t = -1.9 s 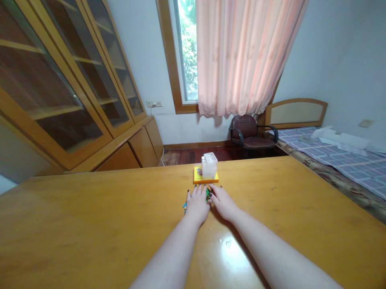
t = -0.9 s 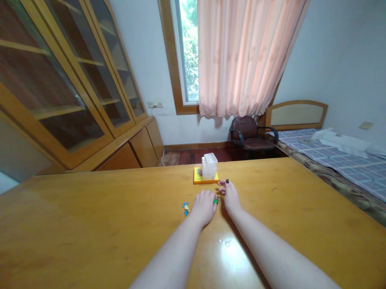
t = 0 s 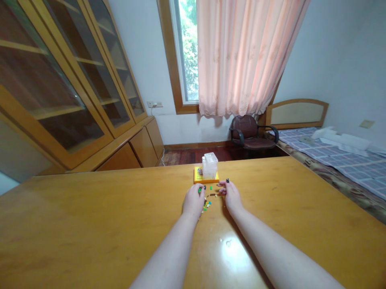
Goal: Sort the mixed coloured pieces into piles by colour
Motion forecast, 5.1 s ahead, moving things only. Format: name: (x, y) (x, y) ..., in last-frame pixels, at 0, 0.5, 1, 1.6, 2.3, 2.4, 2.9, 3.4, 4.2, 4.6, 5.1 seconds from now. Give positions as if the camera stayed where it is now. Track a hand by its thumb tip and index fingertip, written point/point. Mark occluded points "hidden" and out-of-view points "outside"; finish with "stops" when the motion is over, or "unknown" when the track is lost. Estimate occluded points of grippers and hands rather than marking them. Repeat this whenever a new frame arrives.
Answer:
left hand: (203, 189)/(205, 189) (204, 197)/(193, 189) (202, 190)/(202, 184) (205, 187)/(208, 183) (220, 206)/(224, 196) (229, 218)/(233, 204) (220, 210)/(216, 191) (211, 225)/(205, 191) (202, 189)/(204, 183) (201, 188)/(195, 178) (203, 189)/(199, 180)
right hand: (227, 180)/(220, 184) (212, 191)/(209, 187) (218, 184)/(212, 184) (224, 180)/(214, 181) (234, 176)/(227, 179) (234, 177)/(228, 179) (234, 177)/(228, 180) (211, 196)/(209, 185) (218, 186)/(214, 181) (224, 181)/(225, 179) (224, 177)/(226, 174)

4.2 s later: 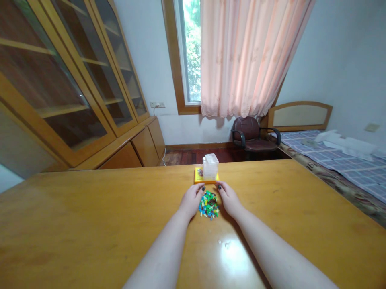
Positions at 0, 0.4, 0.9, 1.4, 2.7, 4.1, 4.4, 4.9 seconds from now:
small clear plastic tray with label: (209, 160) (209, 160) (209, 160) (209, 160) (209, 160) (209, 160) (208, 160) (197, 180)
left hand: (202, 190)/(205, 184) (201, 189)/(196, 178) (204, 190)/(199, 180) (205, 190)/(200, 180) (193, 189)/(184, 181) (197, 188)/(192, 177) (196, 186)/(191, 177) (193, 181)/(192, 171)
right hand: (218, 187)/(215, 183) (225, 183)/(225, 180) (224, 178)/(226, 175) (215, 182)/(217, 174) (221, 190)/(228, 178) (214, 175)/(217, 164) (208, 161)/(219, 152) (204, 187)/(204, 174)

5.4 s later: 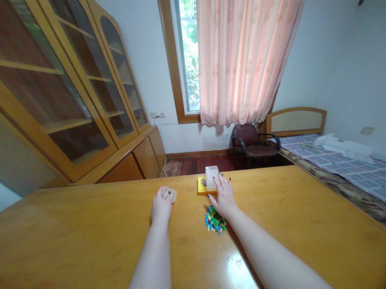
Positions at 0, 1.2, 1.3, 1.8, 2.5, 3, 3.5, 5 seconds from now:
small clear plastic tray with label: (169, 194) (158, 206) stops
clear plastic tray: (212, 173) (212, 173) (211, 174) (213, 177) (199, 199) (189, 194) (183, 195) hidden
clear plastic tray: hidden hidden hidden hidden (213, 176) (212, 177) (214, 179) (184, 192)
left hand: (167, 194)/(163, 187) (180, 198)/(170, 192) (179, 198)/(168, 192) (177, 198)/(167, 193) (200, 208)/(198, 188) (194, 201)/(186, 187) (186, 200)/(185, 188) (188, 197)/(179, 184)
right hand: (211, 195)/(214, 180) (212, 188)/(215, 176) (213, 187)/(216, 176) (215, 185)/(218, 176) (205, 207)/(203, 189) (209, 193)/(211, 178) (214, 188)/(214, 180) (212, 190)/(216, 183)

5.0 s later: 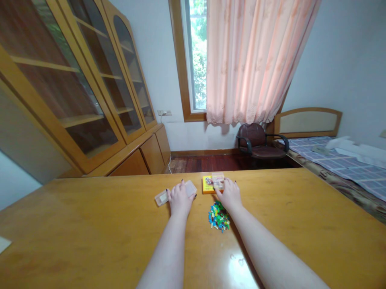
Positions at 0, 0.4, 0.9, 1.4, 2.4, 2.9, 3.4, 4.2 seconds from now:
flat yellow box: (212, 185) (212, 185) (212, 185) (212, 185) (225, 181) (253, 181) stops
clear plastic tray: (189, 189) (195, 190) (205, 203) (205, 198) (195, 208) (195, 208) (195, 205) (225, 183)
clear plastic tray: (218, 181) (219, 182) (212, 186) (199, 192) (185, 186) (185, 186) (184, 186) (198, 190)
left hand: (192, 193)/(184, 181) (199, 197)/(194, 181) (211, 215)/(210, 196) (205, 198)/(200, 186) (189, 190)/(181, 177) (187, 189)/(178, 178) (185, 186)/(174, 177) (203, 196)/(197, 180)
right hand: (217, 188)/(221, 182) (217, 187)/(216, 182) (214, 192)/(214, 180) (210, 202)/(208, 185) (215, 191)/(220, 181) (226, 191)/(229, 180) (197, 213)/(198, 197) (233, 181)/(242, 176)

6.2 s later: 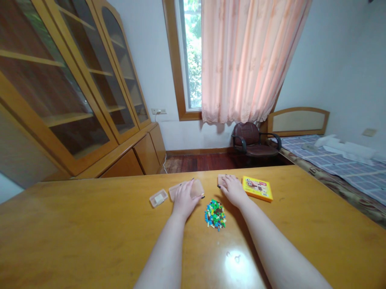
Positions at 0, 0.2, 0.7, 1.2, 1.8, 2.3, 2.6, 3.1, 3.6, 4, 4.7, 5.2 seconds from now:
clear plastic tray: (195, 189) (201, 192) (204, 190) (204, 185) stops
left hand: (200, 196)/(194, 180) (203, 200)/(200, 183) (193, 194)/(189, 184) (190, 193)/(183, 185) (190, 193)/(183, 186) (180, 194)/(168, 190) (182, 193)/(170, 188) (192, 194)/(186, 185) (192, 194)/(186, 185) (199, 195)/(201, 188) (206, 206)/(205, 196) (203, 202)/(206, 197)
right hand: (219, 186)/(221, 179) (204, 191)/(204, 183) (213, 187)/(215, 178) (204, 198)/(203, 187) (215, 184)/(221, 176) (228, 178)/(232, 171) (237, 178)/(249, 176) (220, 186)/(227, 178) (211, 193)/(213, 181) (210, 193)/(209, 183) (210, 211)/(208, 199) (217, 199)/(213, 194)

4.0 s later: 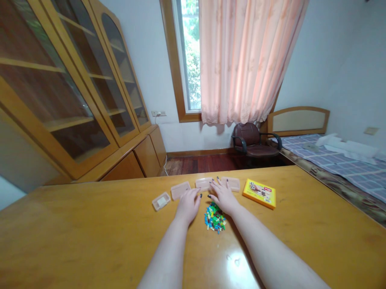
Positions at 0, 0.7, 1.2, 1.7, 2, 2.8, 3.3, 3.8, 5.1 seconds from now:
left hand: (199, 197)/(201, 190) (206, 208)/(205, 197) (203, 204)/(206, 199) (207, 211)/(207, 199) (206, 210)/(207, 199) (207, 210)/(208, 200) (207, 212)/(208, 200) (195, 206)/(202, 199) (198, 208)/(204, 204)
right hand: (210, 195)/(209, 184) (210, 213)/(209, 201) (217, 200)/(213, 196) (214, 212)/(209, 202) (213, 209)/(210, 203) (214, 208)/(212, 200) (217, 205)/(216, 198) (214, 207)/(210, 203) (212, 209)/(211, 200)

